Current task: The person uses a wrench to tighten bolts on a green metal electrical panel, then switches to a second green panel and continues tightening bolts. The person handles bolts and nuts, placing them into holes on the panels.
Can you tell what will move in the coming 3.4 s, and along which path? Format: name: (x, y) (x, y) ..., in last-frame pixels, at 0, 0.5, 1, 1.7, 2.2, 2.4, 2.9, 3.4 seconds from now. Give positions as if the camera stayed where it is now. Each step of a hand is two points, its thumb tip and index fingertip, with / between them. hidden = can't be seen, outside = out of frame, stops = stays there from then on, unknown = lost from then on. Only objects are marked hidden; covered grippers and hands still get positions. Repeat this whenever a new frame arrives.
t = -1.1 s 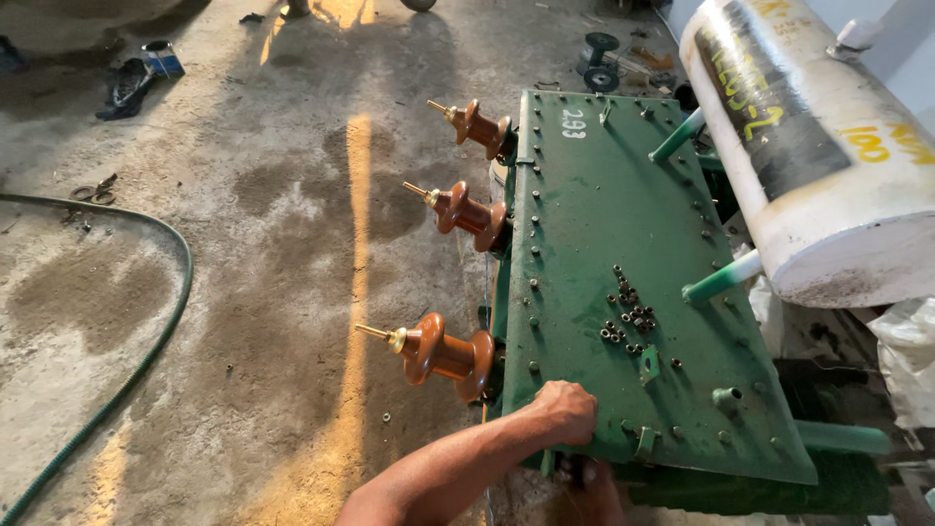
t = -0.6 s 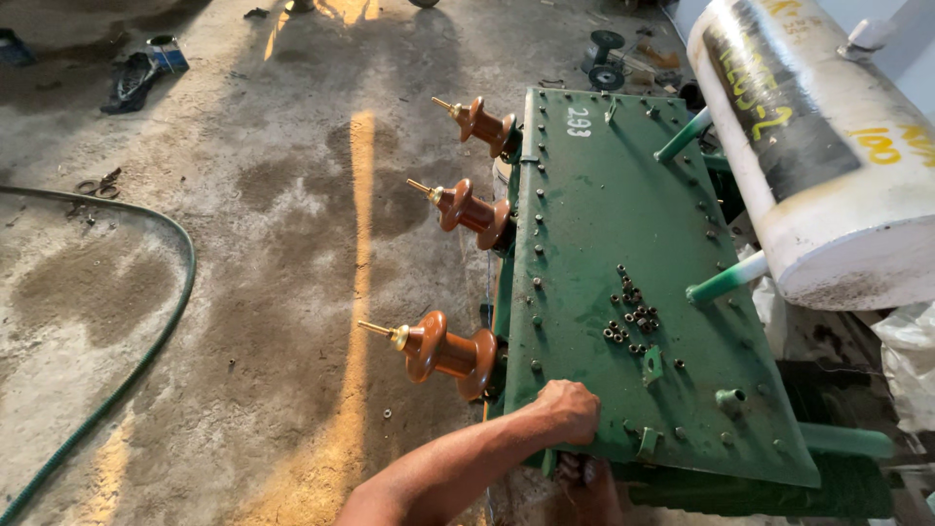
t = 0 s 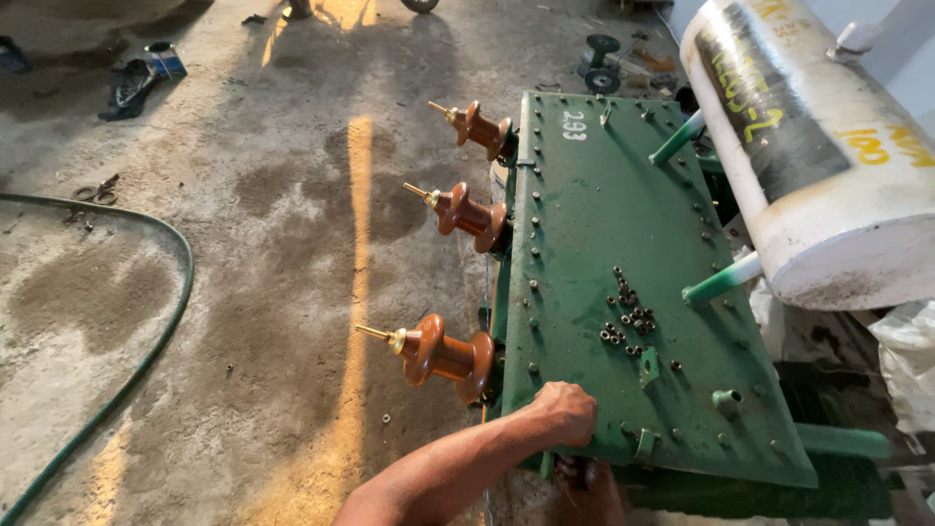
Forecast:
handful of dark bolts: hidden hidden hidden hidden hidden (575, 462) (591, 484) hidden
handful of dark nuts: (568, 469) (569, 470) (572, 465) (578, 451) (588, 447) (619, 478) (626, 494) (609, 447)
left hand: (574, 437)/(576, 425) (573, 439)/(575, 428) (576, 431)/(577, 419) (582, 414)/(574, 406) (596, 407)/(576, 415) (593, 434)/(597, 446) (610, 450)/(616, 465) (645, 399)/(622, 393)
right hand: (582, 438)/(575, 435) (583, 439)/(574, 437) (594, 432)/(580, 432) (599, 418)/(584, 422) (600, 430)/(584, 424) (618, 450)/(607, 446) (633, 468)/(619, 470) (637, 423)/(624, 408)

